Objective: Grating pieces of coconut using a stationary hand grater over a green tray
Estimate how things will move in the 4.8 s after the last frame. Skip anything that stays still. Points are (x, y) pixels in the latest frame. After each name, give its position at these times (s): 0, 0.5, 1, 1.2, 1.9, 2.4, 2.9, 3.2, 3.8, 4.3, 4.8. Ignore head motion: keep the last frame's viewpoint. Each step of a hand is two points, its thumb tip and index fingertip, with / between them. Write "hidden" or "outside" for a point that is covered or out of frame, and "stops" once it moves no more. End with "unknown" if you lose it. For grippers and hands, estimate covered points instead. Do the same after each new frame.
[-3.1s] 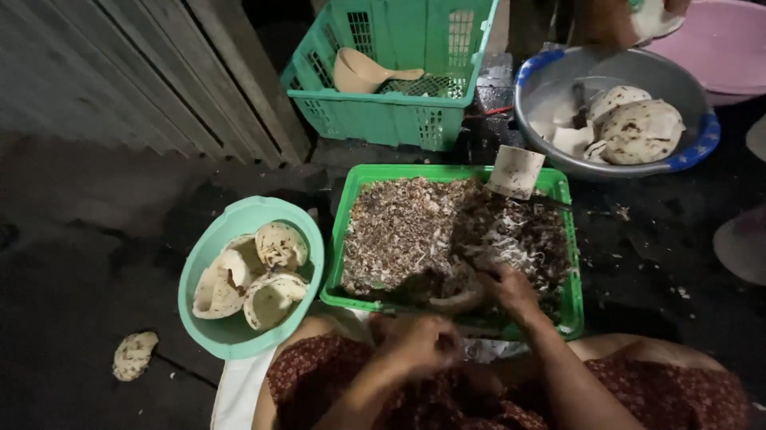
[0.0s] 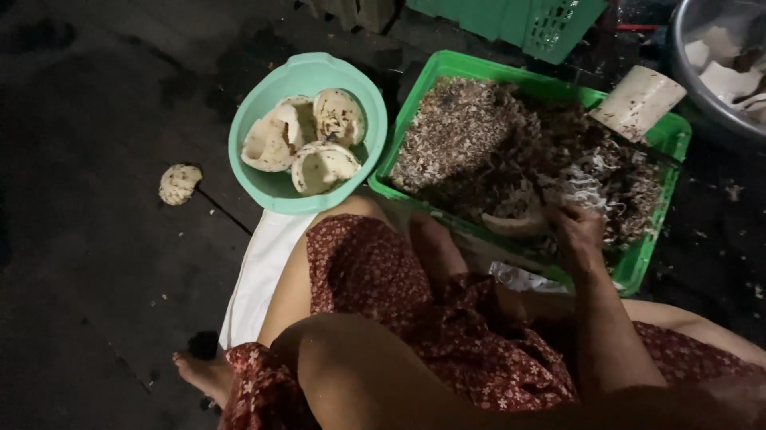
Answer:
curved coconut piece: (516, 215) (516, 215) (516, 215) (516, 215) (517, 218) (526, 213) (541, 169) (521, 202) (528, 216) (534, 208) (537, 210)
small dark hand peeler: (542, 198) (544, 194) (552, 193) (591, 175) (588, 188) (586, 196) (575, 179) (567, 167) hidden hidden hidden
right hand: (547, 206)/(548, 213) (549, 211)/(549, 217) (562, 208)/(561, 208) (593, 196)/(593, 194) (547, 205)/(562, 197) (579, 194)/(577, 191) (570, 207)/(573, 185) (558, 198)/(569, 179) (575, 192)/(582, 176) (569, 181)/(581, 171) (576, 177)/(596, 159)

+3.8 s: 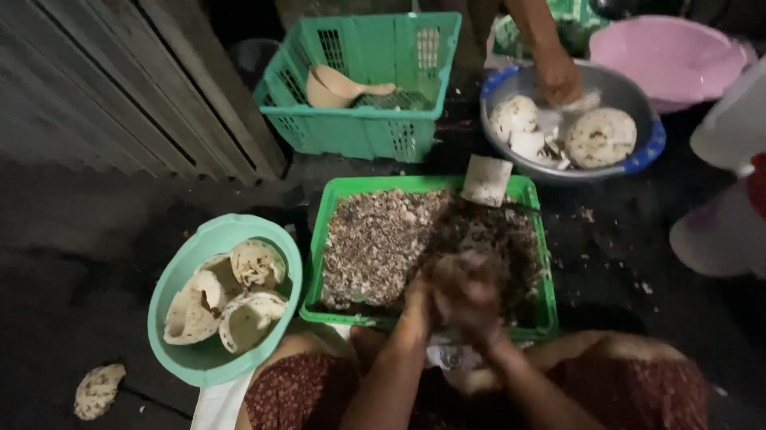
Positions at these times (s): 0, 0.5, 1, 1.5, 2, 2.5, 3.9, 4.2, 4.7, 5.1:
curved coconut piece: (440, 299) (442, 290) (446, 290) (444, 296) (445, 294) (451, 297) (448, 296) (450, 295) (450, 296) (457, 293)
left hand: (439, 261)/(440, 262) (431, 253)/(431, 269) (437, 263)/(436, 276) (432, 255)/(426, 261) (435, 279)/(433, 283) (435, 265)/(451, 267) (447, 298)/(443, 303) (444, 299)/(443, 298) (445, 295)/(444, 295) (448, 302)/(443, 305)
right hand: (445, 281)/(443, 266) (436, 273)/(440, 264) (440, 268)/(446, 252) (454, 272)/(452, 256) (428, 284)/(442, 269) (471, 257)/(465, 252) (454, 272)/(460, 272) (456, 270)/(461, 269) (463, 269)/(465, 262) (472, 264)/(466, 276)

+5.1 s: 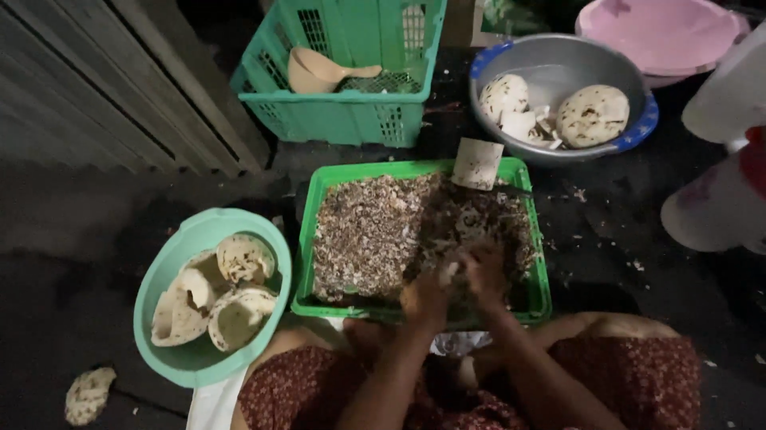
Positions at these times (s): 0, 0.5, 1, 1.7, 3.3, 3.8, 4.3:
small dark hand peeler: hidden (464, 251) (457, 243) hidden hidden (477, 237) (434, 255)
left hand: (439, 288)/(435, 291) (438, 294)/(437, 298) (438, 273)/(440, 279) (436, 289)/(434, 287) (440, 294)/(440, 275) (422, 279)/(425, 280) (439, 284)/(436, 274)
right hand: (461, 250)/(456, 262) (457, 252)/(464, 250) (456, 251)/(457, 250) (446, 255)/(446, 255) (439, 266)/(444, 263) (484, 255)/(464, 248) (455, 273)/(456, 279)

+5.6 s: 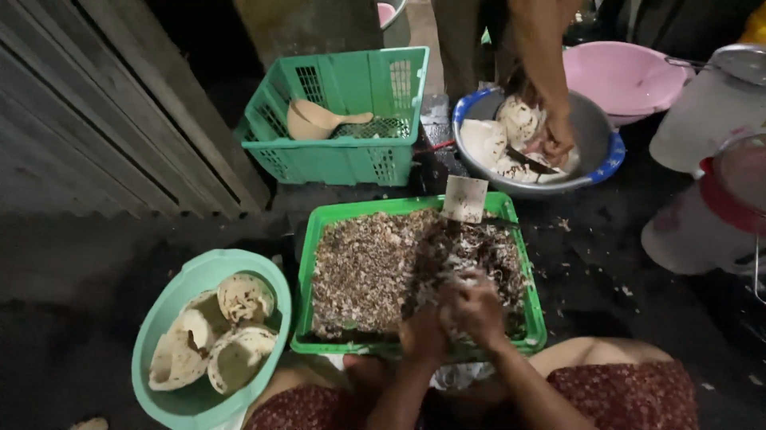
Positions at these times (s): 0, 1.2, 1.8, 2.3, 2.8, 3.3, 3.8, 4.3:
curved coconut piece: (448, 320) (445, 318) (451, 316) (442, 313) (444, 306) (438, 306) (442, 310) (440, 313)
left hand: (449, 314)/(446, 312) (443, 324)/(443, 319) (452, 336)/(437, 315) (433, 319)/(434, 323) (446, 325)/(442, 307) (445, 312)/(432, 302) (446, 325)/(435, 301) (445, 318)/(435, 304)

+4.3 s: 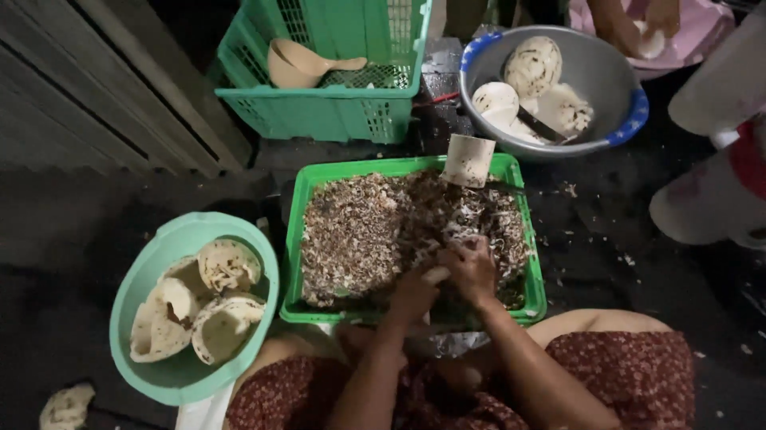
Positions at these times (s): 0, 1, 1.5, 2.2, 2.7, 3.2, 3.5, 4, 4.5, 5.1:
curved coconut piece: (436, 276) (434, 277) (429, 275) (430, 290) (429, 286) (430, 283) (432, 286) (432, 291) (435, 296) (438, 300)
left hand: (441, 281)/(431, 266) (435, 261)/(428, 266) (436, 271)/(429, 258) (436, 271)/(438, 275) (437, 281)/(430, 272) (430, 258)/(431, 268) (439, 264)/(433, 267) (434, 265)/(431, 268) (442, 273)/(441, 265) (435, 259)/(433, 257)
right hand: (435, 257)/(451, 249) (439, 255)/(447, 257) (433, 249)/(441, 244) (431, 256)/(442, 257) (425, 247)/(434, 245) (433, 269)/(437, 260) (438, 237)/(446, 236) (433, 248)/(438, 247) (430, 257)/(439, 250) (435, 258)/(444, 247)

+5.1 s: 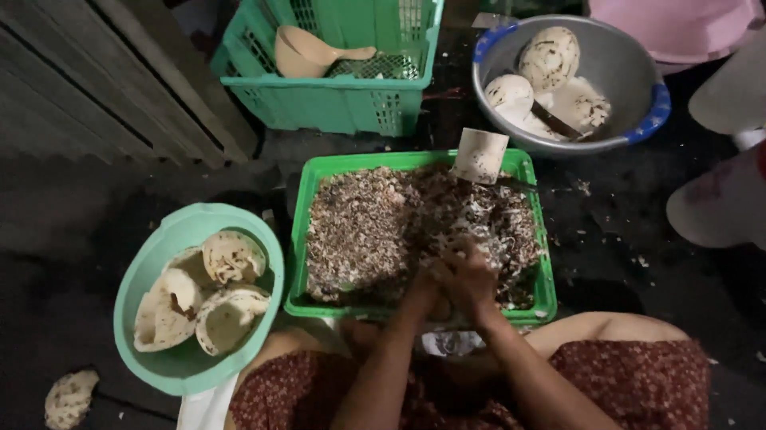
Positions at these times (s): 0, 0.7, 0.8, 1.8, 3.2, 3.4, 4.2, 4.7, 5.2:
curved coconut piece: (440, 299) (444, 279) (439, 284) (444, 284) (437, 287) (440, 282) (450, 289) (449, 282) (444, 277)
left hand: (438, 257)/(436, 254) (443, 283)/(442, 285) (451, 281)/(444, 265) (443, 271)/(442, 269) (440, 272)/(435, 272) (447, 288)/(440, 277) (439, 308)/(436, 296) (445, 300)/(441, 288) (443, 298)/(435, 270)
right hand: (439, 256)/(448, 245) (452, 255)/(458, 249) (464, 263)/(466, 247) (460, 262)/(459, 259) (442, 268)/(458, 247) (441, 261)/(445, 256) (456, 260)/(458, 257) (458, 251)/(462, 245) (450, 261)/(459, 244)

